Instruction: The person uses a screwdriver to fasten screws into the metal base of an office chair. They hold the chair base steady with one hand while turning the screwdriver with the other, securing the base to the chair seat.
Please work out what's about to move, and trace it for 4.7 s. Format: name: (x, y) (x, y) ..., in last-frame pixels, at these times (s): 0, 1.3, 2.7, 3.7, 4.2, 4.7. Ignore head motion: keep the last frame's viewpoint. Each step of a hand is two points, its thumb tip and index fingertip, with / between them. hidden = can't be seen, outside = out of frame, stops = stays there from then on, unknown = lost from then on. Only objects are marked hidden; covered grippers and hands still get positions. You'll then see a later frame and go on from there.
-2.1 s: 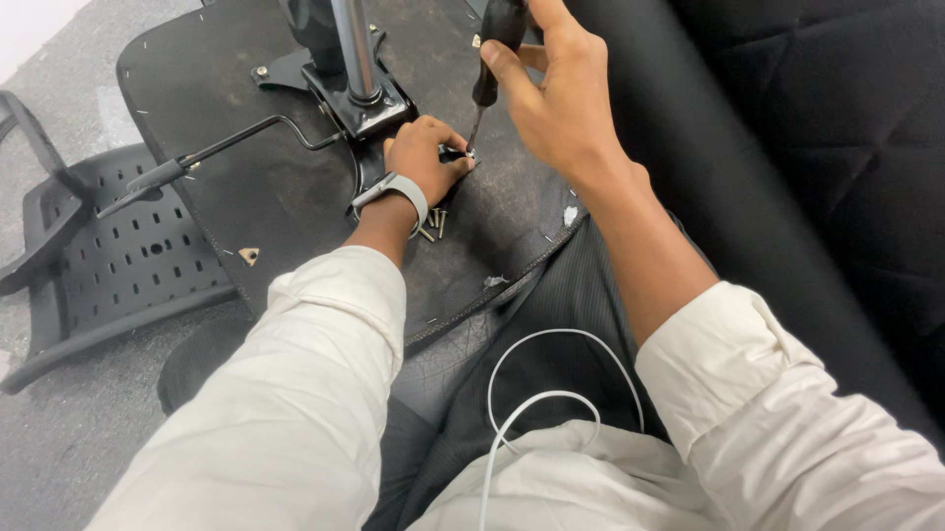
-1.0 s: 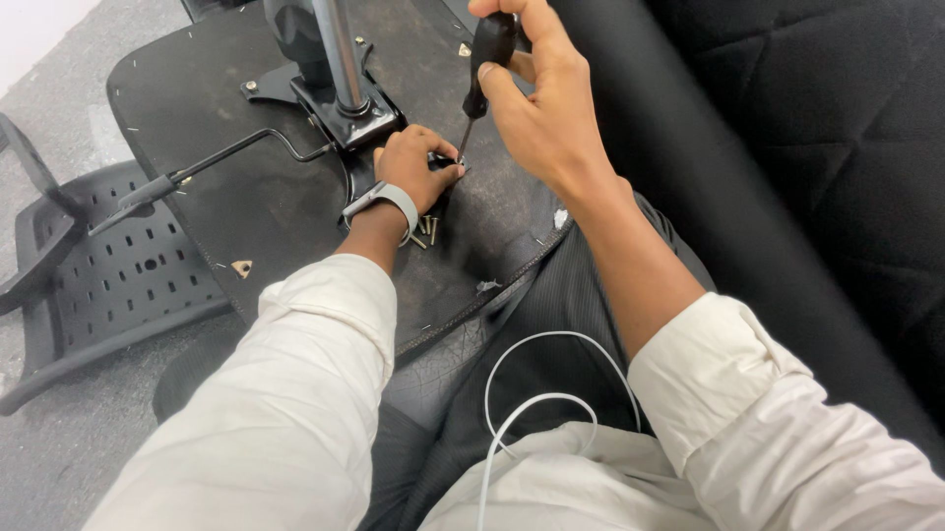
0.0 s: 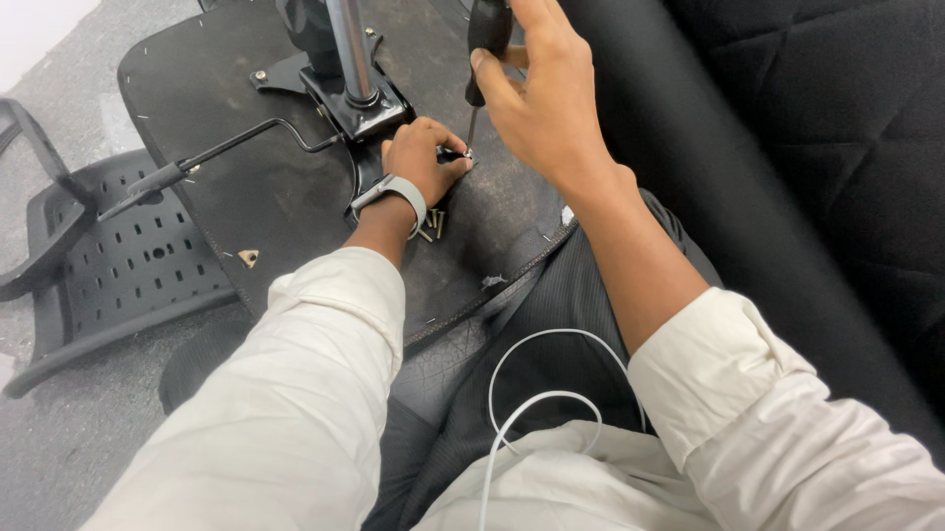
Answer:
right hand: (483, 55)/outside (466, 57)/outside (493, 43)/(510, 18) (496, 45)/(499, 42) (489, 36)/(502, 2) (486, 32)/(490, 3)

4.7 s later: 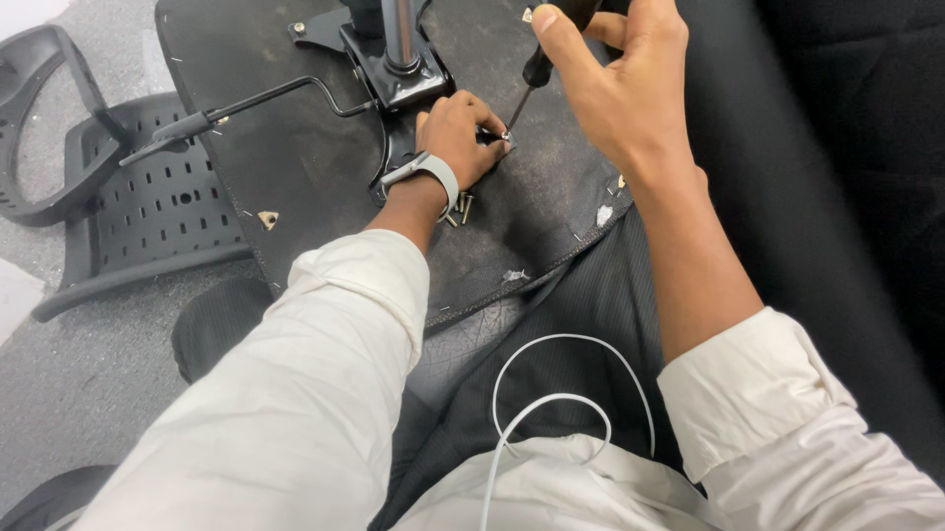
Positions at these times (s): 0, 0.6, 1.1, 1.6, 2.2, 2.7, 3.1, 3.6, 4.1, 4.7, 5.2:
black-handled screwdriver: (542, 58) (545, 54) (545, 61) (538, 59) (543, 56) (558, 58) (555, 55) (560, 53) (554, 58) (555, 62) (542, 51)
right hand: (559, 10)/outside (553, 6)/outside (556, 28)/outside (559, 27)/outside (559, 26)/outside (566, 17)/outside (562, 17)/outside (574, 17)/outside (565, 22)/outside (538, 21)/outside (558, 15)/outside

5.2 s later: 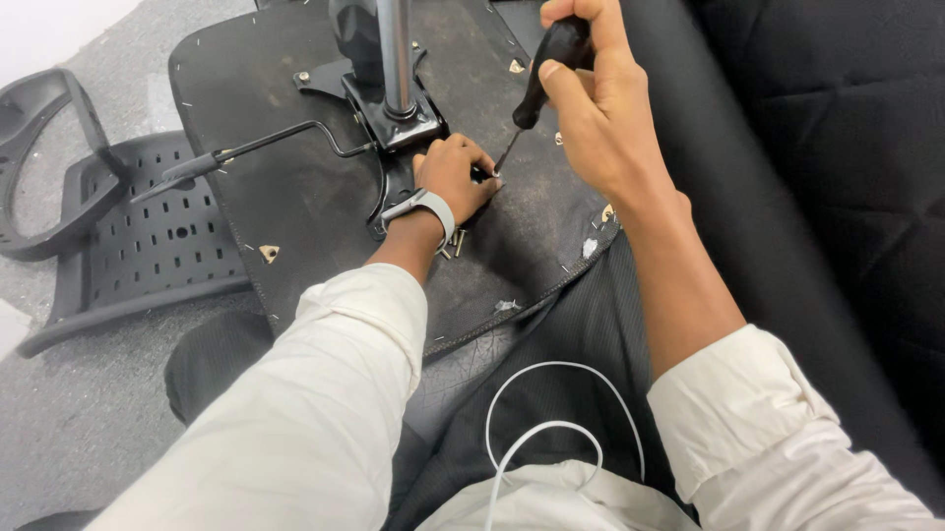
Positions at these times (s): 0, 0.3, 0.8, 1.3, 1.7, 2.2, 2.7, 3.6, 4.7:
black-handled screwdriver: (534, 100) (534, 102) (533, 98) (527, 98) (521, 95) (513, 100) (515, 97) (525, 105) (525, 100)
right hand: (549, 70)/(555, 23) (531, 62)/(556, 22) (546, 65)/(557, 10) (548, 75)/(540, 2) (533, 60)/outside (504, 68)/(520, 25) (534, 66)/(532, 3) (514, 81)/(537, 36) (521, 73)/(540, 20)

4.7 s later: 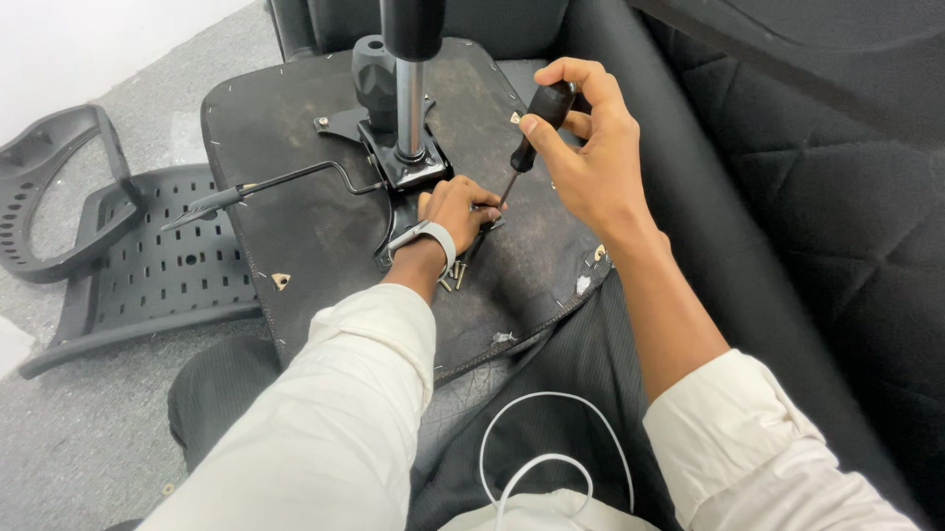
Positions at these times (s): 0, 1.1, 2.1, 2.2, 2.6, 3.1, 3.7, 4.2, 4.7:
right hand: (526, 124)/(543, 81) (531, 121)/(550, 59) (537, 110)/(547, 62) (546, 117)/(550, 61) (534, 108)/(550, 70) (532, 113)/(556, 71) (548, 124)/(582, 63) (547, 127)/(572, 50) (535, 132)/(567, 61)

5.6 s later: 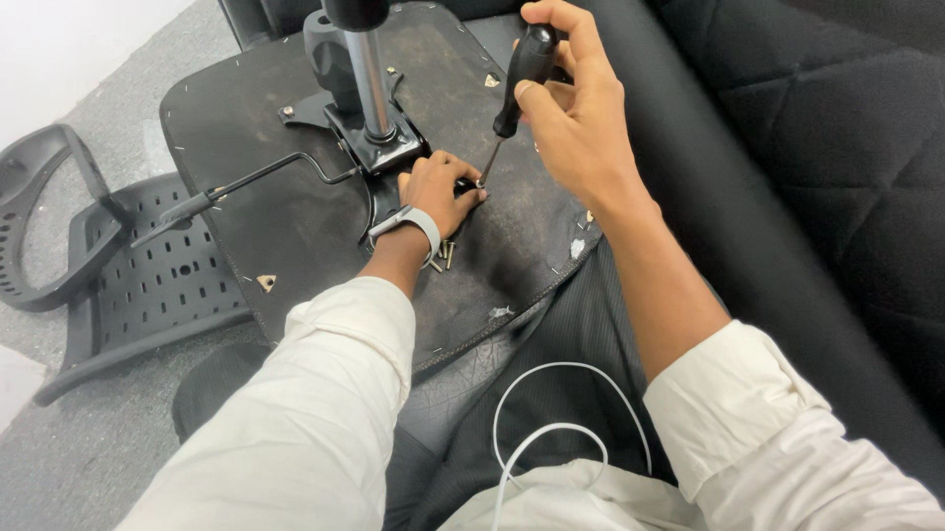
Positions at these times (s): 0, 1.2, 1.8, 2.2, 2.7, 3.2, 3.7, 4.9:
right hand: (522, 93)/(531, 14) (503, 94)/(527, 32) (527, 85)/(551, 13) (506, 88)/(534, 21) (524, 80)/(533, 10) (517, 83)/(522, 28) (512, 77)/(512, 11) (503, 86)/(516, 16)

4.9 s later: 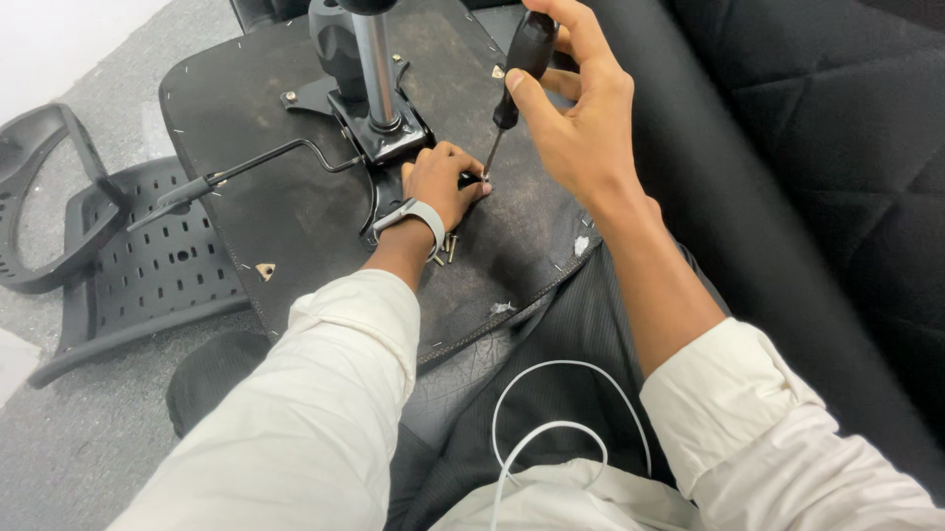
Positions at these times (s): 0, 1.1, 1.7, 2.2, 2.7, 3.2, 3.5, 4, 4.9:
black-handled screwdriver: (511, 100) (567, 206) (540, 232) (545, 229) (551, 232) (549, 235) (548, 234) (551, 234) (558, 238)
left hand: (488, 191)/(482, 177) (493, 179)/(474, 178) (484, 174)/(480, 162) (494, 175)/(474, 161) (491, 157)/(475, 160) (494, 170)/(484, 149) (499, 172)/(480, 157) (498, 154)/(472, 160) (509, 146)/(508, 138)
right hand: (515, 75)/(531, 3) (600, 133)/(574, 151) (564, 162)/(545, 176) (572, 160)/(548, 175) (582, 166)/(557, 179) (578, 172)/(556, 182) (579, 171)/(554, 181) (583, 172)/(560, 182) (559, 164)/(559, 171)

